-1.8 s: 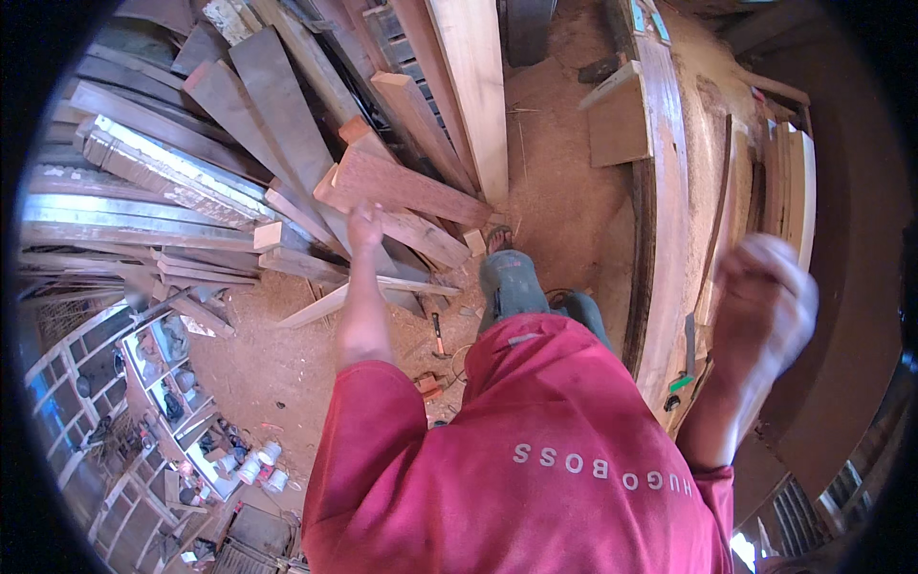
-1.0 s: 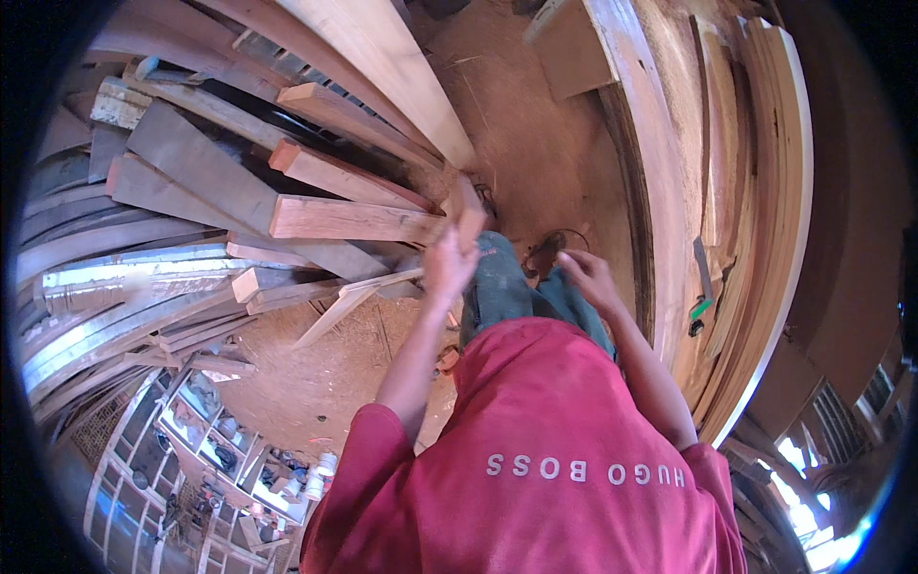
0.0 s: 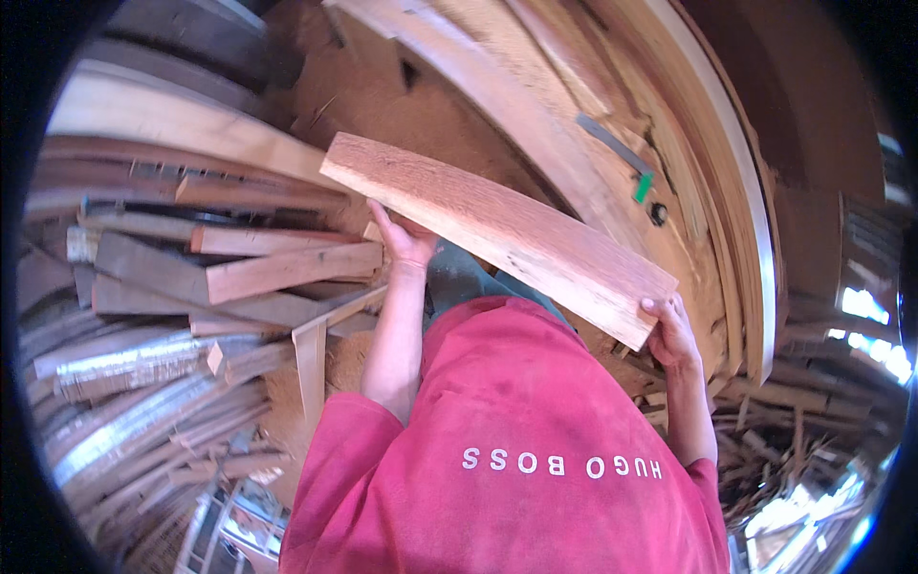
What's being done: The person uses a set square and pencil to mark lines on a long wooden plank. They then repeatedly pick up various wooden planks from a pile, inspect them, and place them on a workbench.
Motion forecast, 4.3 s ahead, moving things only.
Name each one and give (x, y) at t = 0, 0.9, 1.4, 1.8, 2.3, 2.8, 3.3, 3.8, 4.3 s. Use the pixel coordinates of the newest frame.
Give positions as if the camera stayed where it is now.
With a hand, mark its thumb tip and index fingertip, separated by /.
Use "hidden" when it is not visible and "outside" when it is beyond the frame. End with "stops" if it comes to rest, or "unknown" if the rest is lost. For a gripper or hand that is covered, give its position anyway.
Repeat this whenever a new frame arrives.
reddish-brown plank with pale edge: (502, 232) (631, 204) (635, 145) (637, 114) (638, 112) (626, 248) (652, 303) (635, 280) (617, 238)
left hand: (383, 197)/(412, 183) (684, 309)/(683, 277) (709, 289)/(706, 239) (723, 258)/(716, 203) (721, 243)/(721, 194) (597, 158)/(609, 168) (609, 228)/(616, 234) (567, 262)/(551, 262) (492, 290)/(480, 289)
right hand: (644, 301)/(636, 279) (678, 388)/(660, 368) (690, 354)/(671, 332) (695, 341)/(677, 321) (690, 338)/(671, 319) (710, 358)/(706, 354) (729, 382)/(726, 379) (691, 346)/(686, 348) (665, 331)/(681, 318)

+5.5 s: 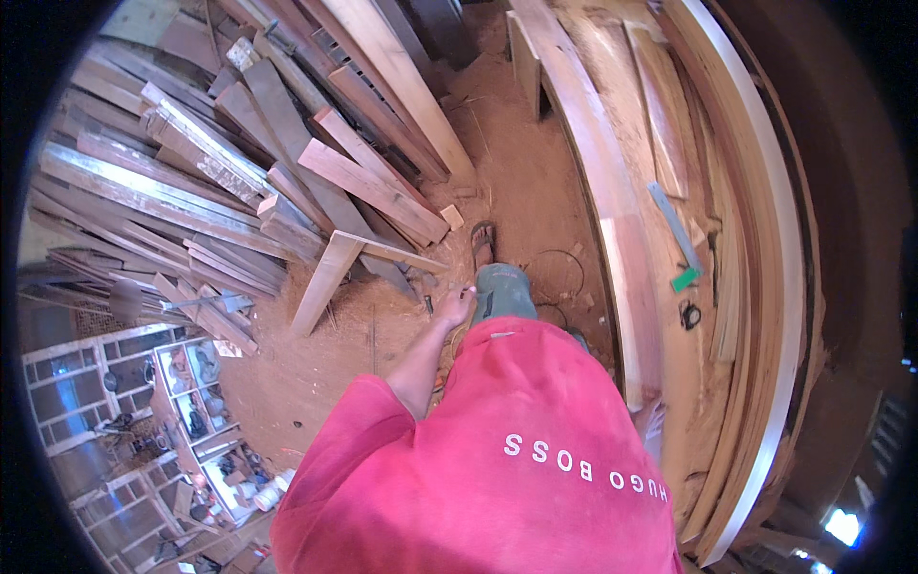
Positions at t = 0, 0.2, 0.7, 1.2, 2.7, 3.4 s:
pale cracked plank with dark knot: (376, 191) (376, 191) (376, 191) (372, 198) (427, 276) (403, 259)
left hand: (475, 288)/(469, 288) (450, 259)/(447, 261) (365, 175)/(361, 177) (322, 165)/(305, 159) (365, 296)/(386, 286) (161, 227)/(186, 178)
right hand: (628, 410)/(663, 392) (628, 397)/(661, 383) (561, 282)/(580, 273) (572, 286)/(591, 276) (568, 323)/(569, 320) (578, 339)/(565, 328)

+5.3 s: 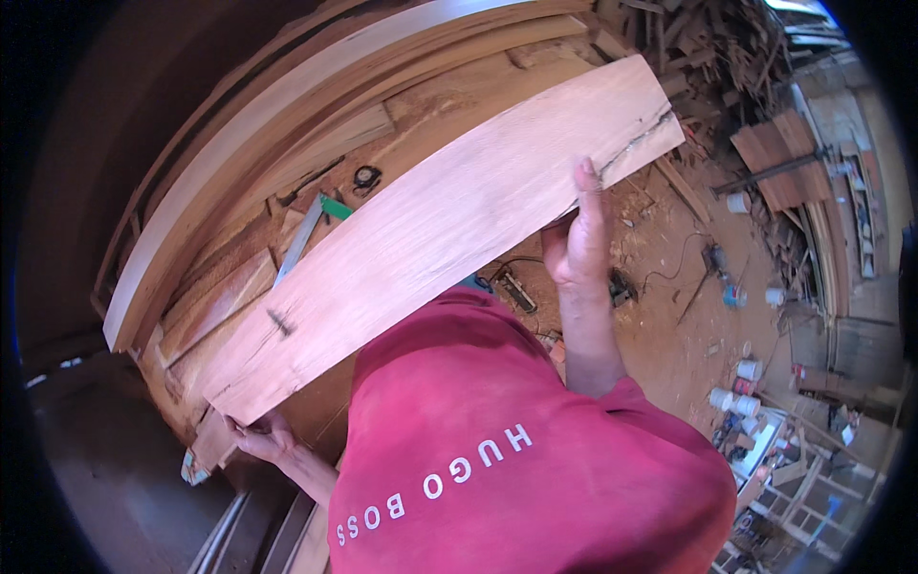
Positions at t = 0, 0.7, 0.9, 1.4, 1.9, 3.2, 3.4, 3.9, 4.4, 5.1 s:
pale cracked plank with dark knot: (442, 227) (464, 196) (444, 216) (411, 243) (353, 285) (523, 102) (467, 106) (431, 202) (420, 204) (433, 201)
left hand: (225, 418)/(223, 398) (241, 408)/(243, 387) (216, 431)/(213, 405) (184, 497)/(172, 466) (203, 504)/(180, 470) unknown
right hand: (585, 163)/(570, 143) (573, 166)/(564, 139) (579, 161)/(557, 142) (592, 158)/(552, 140) (568, 149)/(548, 147) (498, 240)/(482, 242) (529, 221)/(511, 219) (575, 150)/(568, 147) (521, 131)/(514, 132) (549, 154)/(556, 127)

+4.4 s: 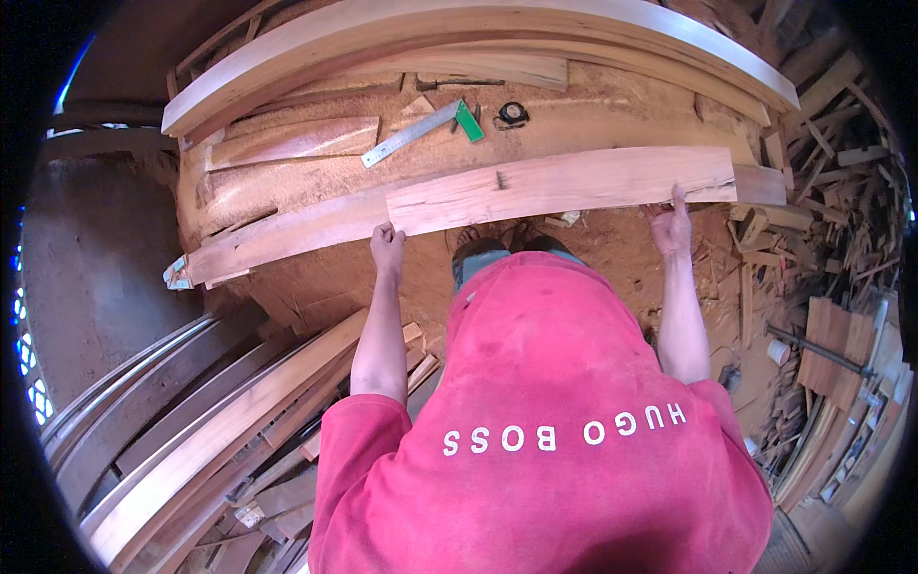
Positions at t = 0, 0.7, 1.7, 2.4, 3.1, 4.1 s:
pale cracked plank with dark knot: (559, 185) (557, 188) (556, 191) (539, 184) (545, 176) (545, 176)
pinkish plank with rough dark grain: hidden hidden hidden (315, 391) (315, 391) (367, 392)
left hand: (402, 232)/(392, 223) (412, 237)/(383, 210) (407, 237)/(382, 216) (412, 225)/(396, 210) (364, 371)/(348, 377) (347, 431)/(340, 427)
right hand: (679, 186)/(669, 179) (677, 213)/(697, 195) (675, 213)/(686, 199) (684, 205)/(696, 188) (548, 266)/(551, 257) (490, 299)/(495, 287)

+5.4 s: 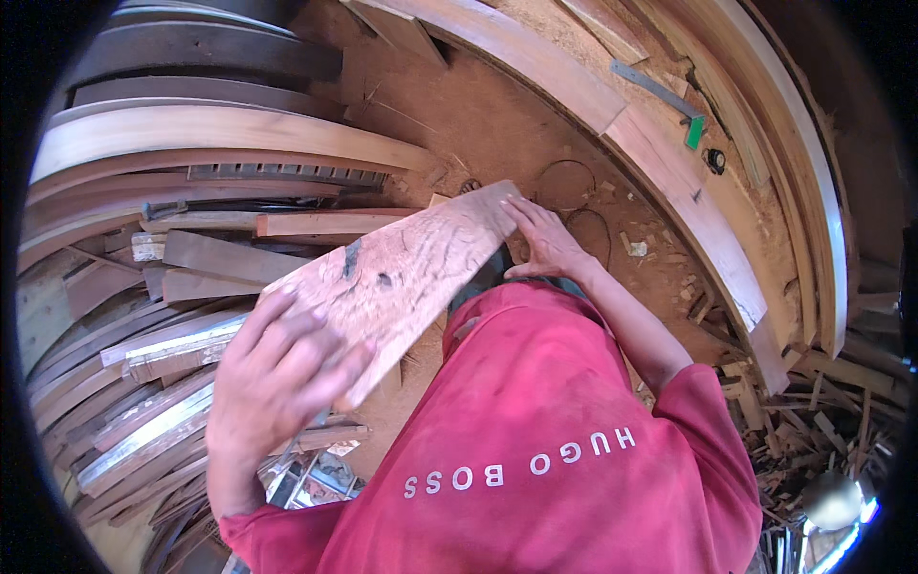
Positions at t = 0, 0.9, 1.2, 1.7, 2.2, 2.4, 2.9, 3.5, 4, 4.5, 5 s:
pinkish plank with rough dark grain: (399, 276) (655, 98) (740, 184) (769, 212) (738, 215) (728, 202) (703, 232) (701, 229) stops
left hand: (332, 365)/(360, 350) (488, 288)/(456, 245) (465, 257)/(454, 236) (547, 119)/(543, 84) (608, 87)/(615, 55) (656, 66)/(652, 40) (639, 92)/(623, 107) (631, 111)/(618, 118) (612, 101)/(602, 103) (601, 118)/(601, 114) (604, 155)/(605, 110)
right hand: (511, 273)/(508, 205) (732, 257)/(723, 144) (810, 315)/(798, 207) (825, 307)/(826, 218) (820, 300)/(803, 246) (809, 299)/(784, 247) (749, 278)/(739, 273) (750, 264)/(738, 264) (731, 257)/(719, 252) (726, 298)/(716, 305) (717, 295)/(747, 260)

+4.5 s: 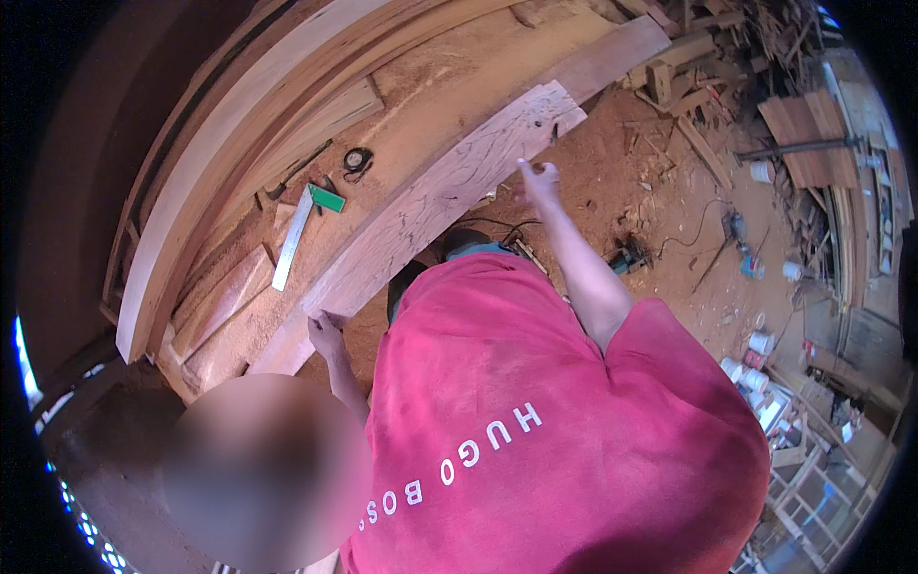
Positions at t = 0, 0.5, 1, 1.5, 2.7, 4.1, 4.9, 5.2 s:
pinkish plank with rough dark grain: (438, 194) (410, 223) (385, 236) (389, 237) (399, 229) (368, 282) hidden hidden
left hand: (326, 312)/(323, 306) (356, 323)/(316, 318) (341, 328)/(317, 319) (340, 330)/(317, 320) (337, 330)/(317, 321) (445, 399)/(447, 396) (530, 411)/(536, 401) (511, 441)/(516, 429)
right hand: (520, 160)/(532, 167) (512, 180)/(465, 141) (497, 168)/(438, 136) (503, 173)/(450, 141) (500, 179)/(442, 151) (424, 297)/(406, 299) (396, 467)/(393, 467) (406, 495)/(403, 492)

